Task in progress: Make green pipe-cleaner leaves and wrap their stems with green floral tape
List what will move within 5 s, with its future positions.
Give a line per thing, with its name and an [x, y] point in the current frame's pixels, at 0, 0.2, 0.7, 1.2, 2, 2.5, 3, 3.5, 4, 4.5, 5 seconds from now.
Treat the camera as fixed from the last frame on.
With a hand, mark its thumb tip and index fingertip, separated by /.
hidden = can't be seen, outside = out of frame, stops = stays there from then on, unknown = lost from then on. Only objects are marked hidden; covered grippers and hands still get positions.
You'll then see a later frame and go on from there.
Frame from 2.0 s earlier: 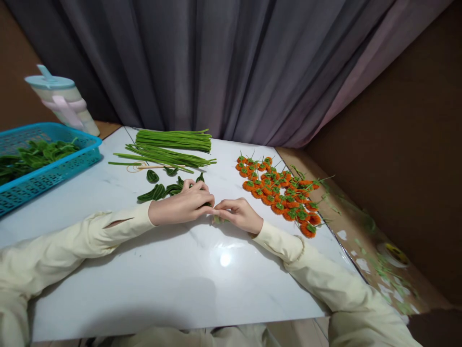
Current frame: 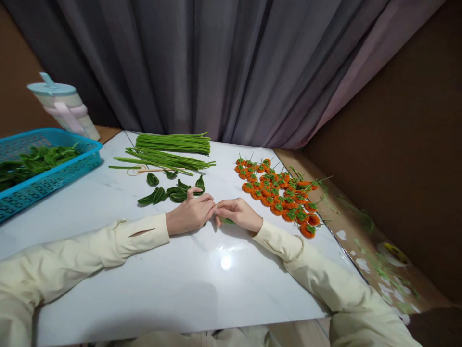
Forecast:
right hand: [214, 211]/[211, 218] [213, 211]/[213, 220] [215, 212]/[213, 219] [218, 215]/[217, 221] [215, 213]/[214, 214] [216, 211]/[215, 216] [214, 211]/[214, 217] [214, 208]/[210, 213] [214, 207]/[209, 210] [214, 207]/[209, 213] [214, 203]/[208, 203]

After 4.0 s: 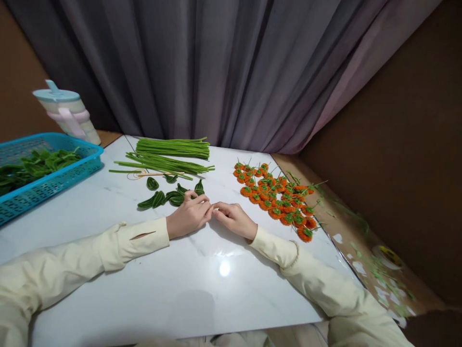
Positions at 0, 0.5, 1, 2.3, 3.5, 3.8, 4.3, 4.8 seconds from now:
dark green pipe-cleaner leaf: hidden hidden hidden [212, 206] [213, 203] [215, 210] [213, 215] [217, 204]
left hand: [211, 207]/[208, 214] [211, 207]/[208, 213] [210, 204]/[207, 211] [205, 198]/[205, 203] [214, 200]/[204, 208] [213, 210]/[205, 215] [213, 212]/[203, 216] [219, 195]/[208, 200]
right hand: [213, 210]/[208, 213] [214, 211]/[209, 216] [214, 207]/[207, 207] [217, 205]/[217, 203] [222, 208]/[216, 199] [227, 216]/[213, 209] [220, 233]/[209, 232] [225, 206]/[224, 202]

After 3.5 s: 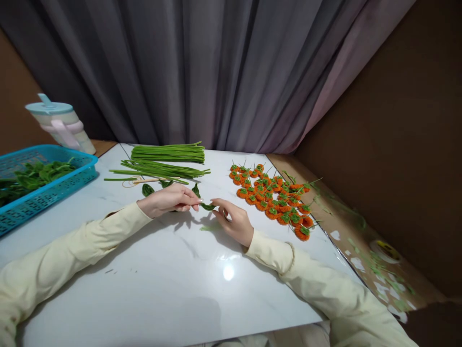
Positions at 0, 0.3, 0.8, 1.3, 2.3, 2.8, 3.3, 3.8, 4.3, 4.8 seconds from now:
dark green pipe-cleaner leaf: [207, 206] [209, 213] [207, 218] [211, 207] [209, 218] [209, 219] [206, 223] [206, 223] [210, 218] [217, 213]
left hand: [208, 203]/[198, 211] [207, 213]/[200, 218] [208, 215]/[198, 219] [213, 198]/[202, 203] [211, 204]/[204, 215] [205, 218]/[204, 225] [207, 220]/[198, 231] [208, 216]/[201, 233] [209, 218]/[197, 227] [209, 206]/[208, 211]
right hand: [217, 211]/[210, 202] [221, 218]/[206, 212] [214, 236]/[203, 236] [219, 209]/[217, 205] [219, 216]/[210, 220] [218, 217]/[209, 220] [214, 224]/[208, 227] [212, 225]/[208, 228] [217, 218]/[209, 220] [211, 216]/[212, 217]

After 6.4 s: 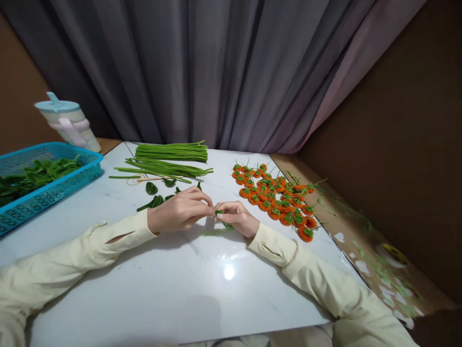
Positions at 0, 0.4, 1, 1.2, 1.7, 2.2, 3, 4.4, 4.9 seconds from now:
left hand: [205, 208]/[214, 218] [214, 204]/[213, 210] [214, 214]/[212, 233] [212, 211]/[207, 236] [214, 216]/[212, 233] [213, 222]/[212, 234] [208, 208]/[206, 213] outside [177, 214]/[171, 210]

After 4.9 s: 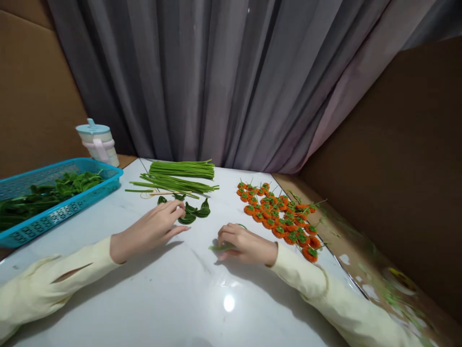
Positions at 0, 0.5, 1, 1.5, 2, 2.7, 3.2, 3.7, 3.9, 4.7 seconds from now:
dark green pipe-cleaner leaf: [162, 200] [162, 200] [162, 200] [166, 201] [203, 213] [196, 217] [205, 233] [203, 232] [203, 231] [207, 227]
left hand: [189, 227]/[183, 223] [207, 222]/[208, 215] [208, 206]/[204, 198] [167, 204]/[170, 203] [213, 209]/[211, 213] [204, 209]/[210, 214] [220, 237]/[217, 238] [216, 233]/[217, 239] [216, 233]/[215, 240] [212, 220]/[208, 227]
right hand: [218, 260]/[218, 250] [218, 257]/[216, 248] [217, 250]/[219, 252] [219, 247]/[220, 250] [219, 238]/[218, 242] [223, 234]/[224, 239] [221, 232]/[222, 237] [221, 231]/[222, 237] [220, 232]/[221, 237] [222, 229]/[223, 233]

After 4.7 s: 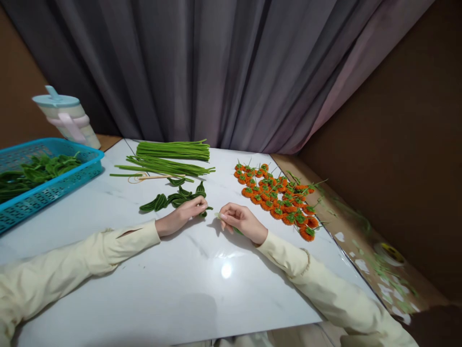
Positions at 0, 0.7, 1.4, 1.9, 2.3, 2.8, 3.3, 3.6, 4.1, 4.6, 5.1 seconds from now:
dark green pipe-cleaner leaf: [204, 212] [212, 217] [215, 219] [212, 217] [214, 217] [211, 217] [211, 217] [210, 217] [213, 223] [213, 222] [211, 214]
left hand: [208, 205]/[204, 212] [214, 221]/[212, 222] [212, 219]/[215, 218] [213, 217]/[212, 214] [206, 214]/[215, 215] [212, 214]/[214, 217] [212, 214]/[214, 218] [213, 214]/[213, 220] [208, 217]/[214, 227] [210, 216]/[214, 224] [210, 214]/[215, 213]
right hand: [220, 214]/[221, 218] [218, 216]/[221, 219] [216, 220]/[219, 219] [218, 217]/[219, 218] [220, 215]/[222, 217] [220, 218]/[221, 217] [221, 221]/[220, 212] [218, 221]/[219, 218] [222, 224]/[218, 230] [218, 228]/[219, 222] [220, 217]/[221, 216]

